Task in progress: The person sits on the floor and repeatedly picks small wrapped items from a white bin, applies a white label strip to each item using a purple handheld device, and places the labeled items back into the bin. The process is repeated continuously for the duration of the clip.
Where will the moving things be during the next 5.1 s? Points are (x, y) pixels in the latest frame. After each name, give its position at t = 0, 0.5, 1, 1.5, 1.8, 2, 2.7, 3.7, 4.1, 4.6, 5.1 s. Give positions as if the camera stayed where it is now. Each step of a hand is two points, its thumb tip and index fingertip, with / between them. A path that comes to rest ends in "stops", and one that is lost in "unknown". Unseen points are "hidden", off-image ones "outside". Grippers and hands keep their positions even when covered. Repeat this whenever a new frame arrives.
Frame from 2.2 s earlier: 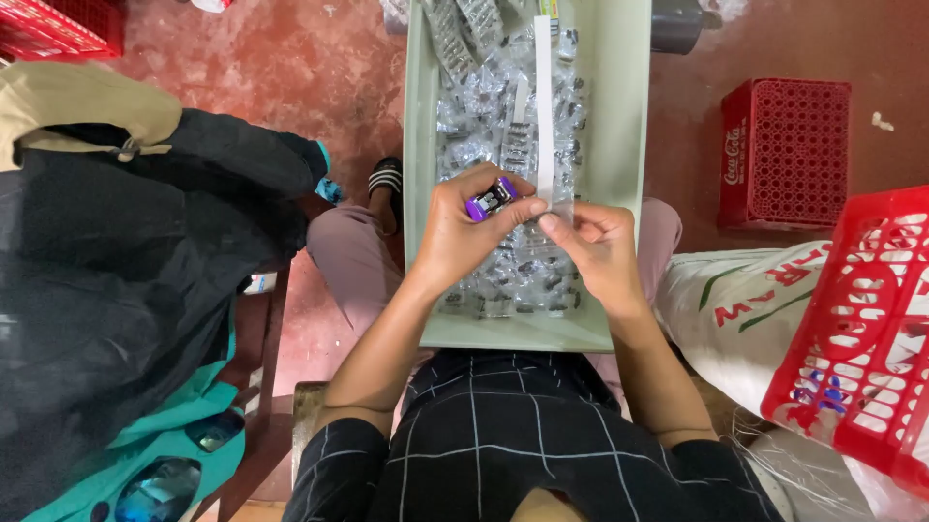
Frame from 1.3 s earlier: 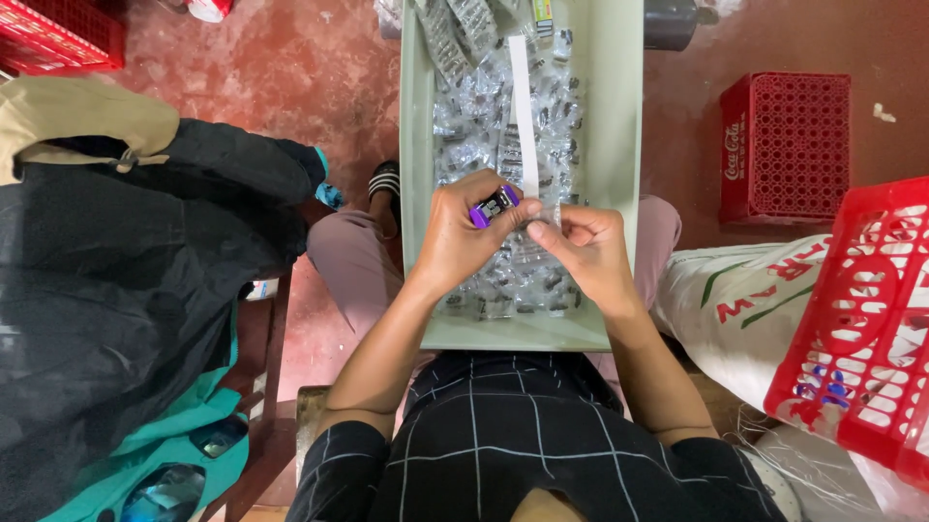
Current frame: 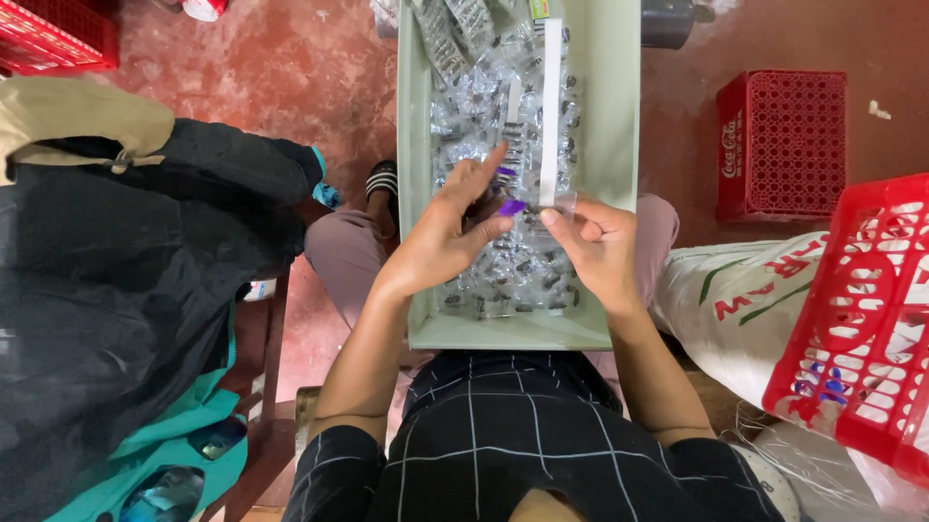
small purple stapler: (498, 194) (517, 218) (522, 214) (445, 194) (338, 221) (332, 236) (342, 236) (430, 203) (465, 213) (462, 192) (469, 189)
white strip with attached packets: (550, 133) (531, 174) (533, 176) (471, 177) (358, 166) (351, 188) (365, 187) (478, 144) (507, 154) (494, 144) (495, 139)
small clear packet with dark contents: hidden hidden hidden hidden hidden (457, 153) (470, 125) (503, 162) (515, 188) (553, 184) (531, 195)
left hand: (507, 222)/(501, 155) (529, 239)/(534, 198) (533, 227)/(534, 199) (495, 203)/(474, 204) (393, 209)/(382, 212) (381, 225)/(372, 227) (391, 220)/(382, 229) (494, 203)/(481, 207) (507, 201)/(497, 197) (502, 192)/(492, 191) (515, 199)/(499, 211)
right hand: (546, 213)/(545, 207) (544, 221)/(544, 220) (537, 218)/(550, 200) (486, 233)/(496, 178) (471, 144)/(468, 134) (459, 159)/(450, 149) (471, 119)/(468, 110) (534, 186)/(501, 152) (517, 184)/(517, 175) (566, 173)/(567, 172) (538, 184)/(537, 187)

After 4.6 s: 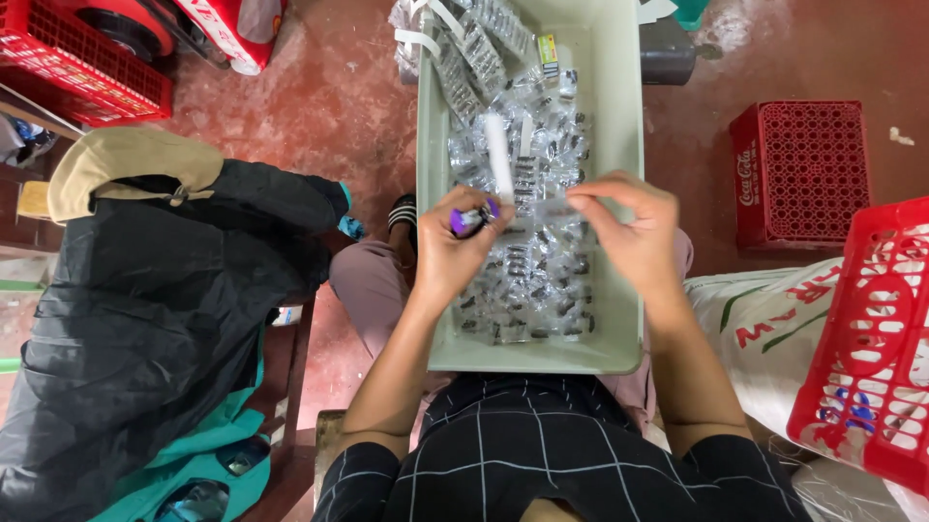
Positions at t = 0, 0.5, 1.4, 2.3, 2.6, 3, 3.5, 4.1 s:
small purple stapler: (473, 218) (480, 215) (486, 218) (464, 215) (464, 216) (486, 209) (510, 239) (510, 231)
white strip with attached packets: (502, 174) (503, 170) (500, 177) (519, 168) (519, 166) (527, 163) (520, 183) (518, 196)
small clear packet with dark contents: (556, 209) (537, 219) (536, 225) hidden hidden hidden hidden hidden
left hand: (510, 217)/(501, 216) (522, 223)/(507, 235) (523, 222)/(504, 234) (502, 220)/(492, 225) (502, 219)/(491, 226) (515, 233)/(498, 171) (524, 258)/(523, 218) (522, 243)/(518, 216)
right hand: (568, 199)/(569, 198) (543, 209)/(542, 212) (528, 241)/(532, 232) (530, 238)/(532, 231) (529, 238)/(531, 231) (533, 234)/(537, 225) (536, 238)/(540, 230) (526, 237)/(536, 210)

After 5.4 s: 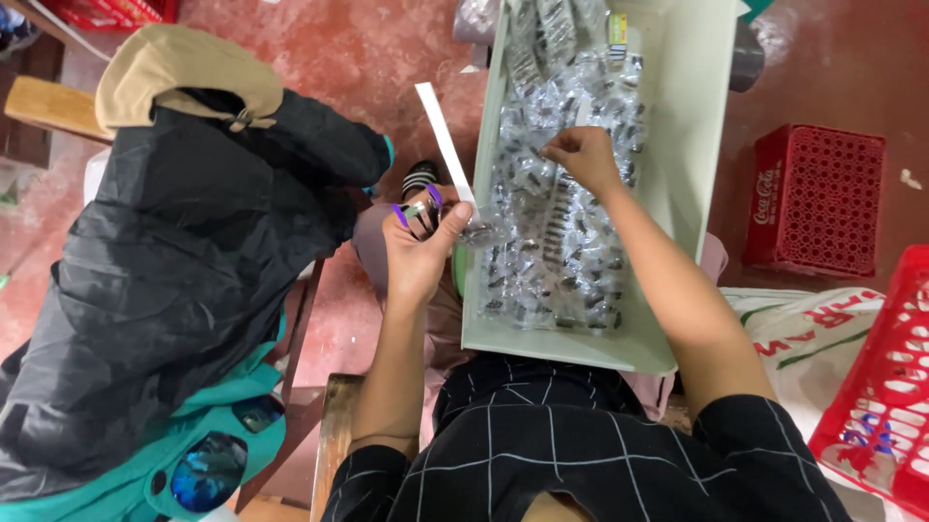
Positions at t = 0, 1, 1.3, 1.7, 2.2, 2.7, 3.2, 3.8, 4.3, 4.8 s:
small purple stapler: (418, 210) (551, 216) (581, 220) (583, 211) (576, 205) (583, 195) (580, 197) (567, 199) (581, 204) (586, 206)
white strip with attached packets: (456, 170) (603, 178) (623, 186) (629, 173) (622, 172) (605, 165) (601, 168) (617, 167) stops
small clear packet with dark contents: (543, 158) (604, 198) (623, 209) (640, 205) (636, 229) (628, 222) hidden hidden hidden hidden
left hand: (469, 202)/(462, 197) (595, 215)/(589, 211) (619, 219)/(615, 214) (624, 212)/(617, 210) (615, 211)/(605, 222) (627, 208)/(590, 229) (621, 207)/(588, 221) (604, 211)/(588, 216) (630, 222)/(610, 213) (632, 214)/(615, 218)
right hand: (543, 153)/(546, 150) (617, 226)/(606, 195) (628, 204)/(628, 197) (653, 201)/(658, 193) (649, 231)/(654, 222) (608, 251)/(617, 224) (598, 254)/(611, 230) (615, 227)/(615, 226) (617, 235)/(614, 228) (625, 240)/(622, 231)

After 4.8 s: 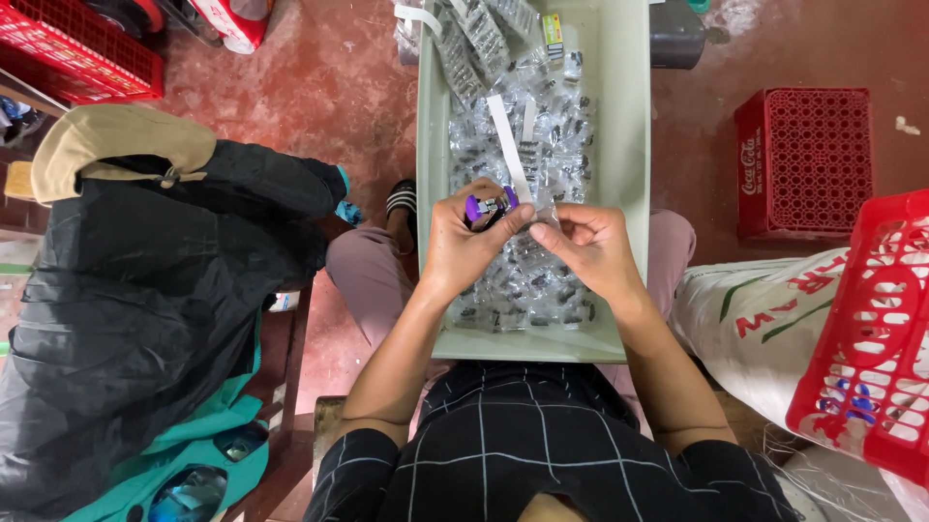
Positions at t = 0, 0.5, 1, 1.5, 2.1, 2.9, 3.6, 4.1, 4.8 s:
small purple stapler: (489, 207) (497, 188) (521, 214) (527, 215) (469, 200) (332, 248) (398, 234) (459, 239) (468, 220)
white strip with attached packets: (515, 170) (537, 159) (540, 167) (535, 186) (500, 180) (366, 215) (432, 207) (505, 214) (505, 190)
small clear packet with dark contents: hidden hidden hidden hidden hidden (485, 188) (498, 171) (519, 220) (576, 190)
left hand: (532, 209)/(519, 215) (525, 215)/(507, 170) (541, 236)/(537, 188) (546, 232)/(542, 203) (519, 213)/(482, 221) (375, 225)/(371, 224) (441, 228)/(430, 232) (506, 245)/(495, 240) (509, 220)/(502, 228)
right hand: (540, 234)/(538, 226) (552, 223)/(552, 214) (550, 219)/(551, 214) (543, 227)/(555, 196) (512, 227)/(527, 186) (492, 204)/(494, 186) (504, 170)/(492, 165) (531, 228)/(520, 202) (589, 179)/(588, 175)

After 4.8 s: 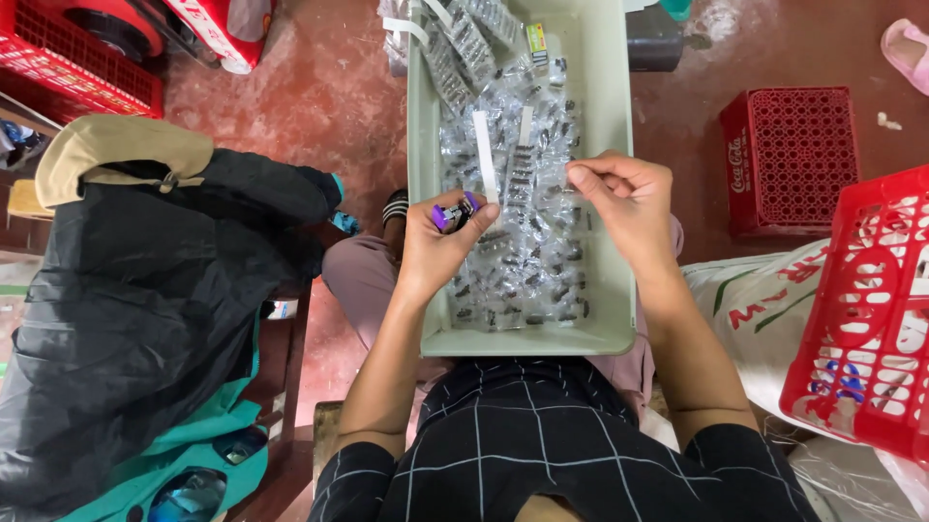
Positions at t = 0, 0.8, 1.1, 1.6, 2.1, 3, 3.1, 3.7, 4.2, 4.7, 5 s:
small purple stapler: (454, 213) (468, 208) (465, 200) (481, 205) (476, 201) (458, 199) (467, 187) (508, 209) (505, 208) (471, 176) (381, 191)
white strip with attached packets: (489, 183) (492, 188) (491, 185) (499, 181) (499, 176) (514, 169) (522, 167) (516, 188) (511, 185) (502, 155) (414, 175)
small clear packet with dark contents: (556, 180) (517, 211) (516, 213) hidden hidden hidden hidden hidden hidden hidden hidden
left hand: (494, 212)/(488, 219) (513, 215)/(493, 231) (500, 201)/(482, 211) (512, 209)/(495, 209) (510, 202)/(496, 205) (500, 207)/(493, 193) (500, 208)/(478, 146) (521, 227)/(520, 195) (515, 222)/(515, 194) (492, 201)/(466, 165) (424, 181)/(409, 187)
right hand: (568, 168)/(567, 165) (511, 216)/(511, 197) (514, 241)/(525, 228) (516, 223)/(520, 223) (516, 219)/(515, 220) (527, 212)/(528, 211) (532, 207)/(533, 201) (532, 208)/(533, 202) (523, 216)/(532, 189) (502, 201)/(514, 171) (503, 138)/(485, 151)

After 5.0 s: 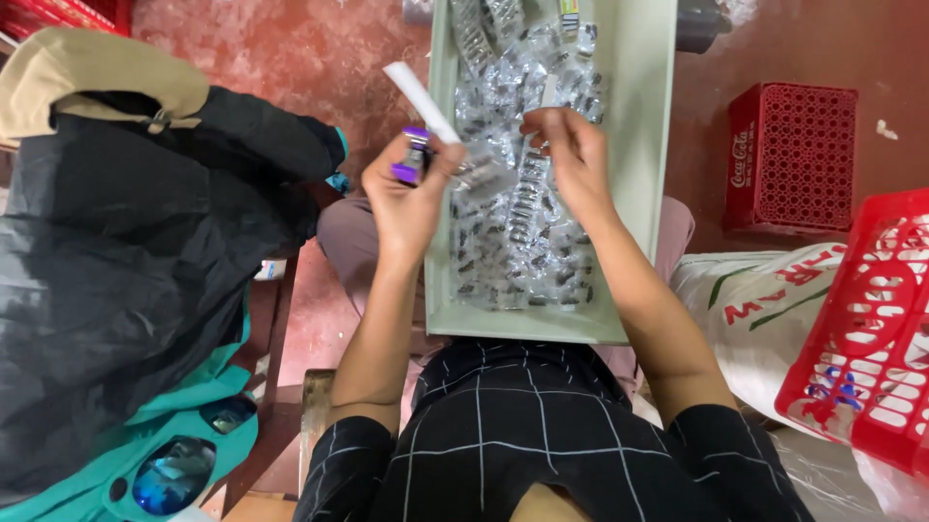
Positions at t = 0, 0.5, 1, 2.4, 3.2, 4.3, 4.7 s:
small purple stapler: (412, 157) (356, 189) (425, 191) (487, 175) (494, 178) (510, 174) (544, 188)
white strip with attached packets: (451, 142) (396, 171) (457, 164) (516, 156) (524, 153) (554, 148) (554, 168)
small clear packet with dark contents: hidden (488, 197) (486, 163) (544, 188) (543, 179) hidden hidden
left hand: (461, 150)/(444, 155) (402, 168)/(393, 177) (467, 175)/(454, 183) (537, 180)/(511, 197) (533, 176)/(521, 180) (518, 203)/(515, 130) (562, 207)/(562, 172)
right hand: (549, 110)/(525, 121) (489, 200)/(487, 198) (491, 162)/(499, 148) (524, 201)/(530, 150) (533, 189)/(535, 188) (552, 184)/(554, 171) (562, 187)/(566, 182)

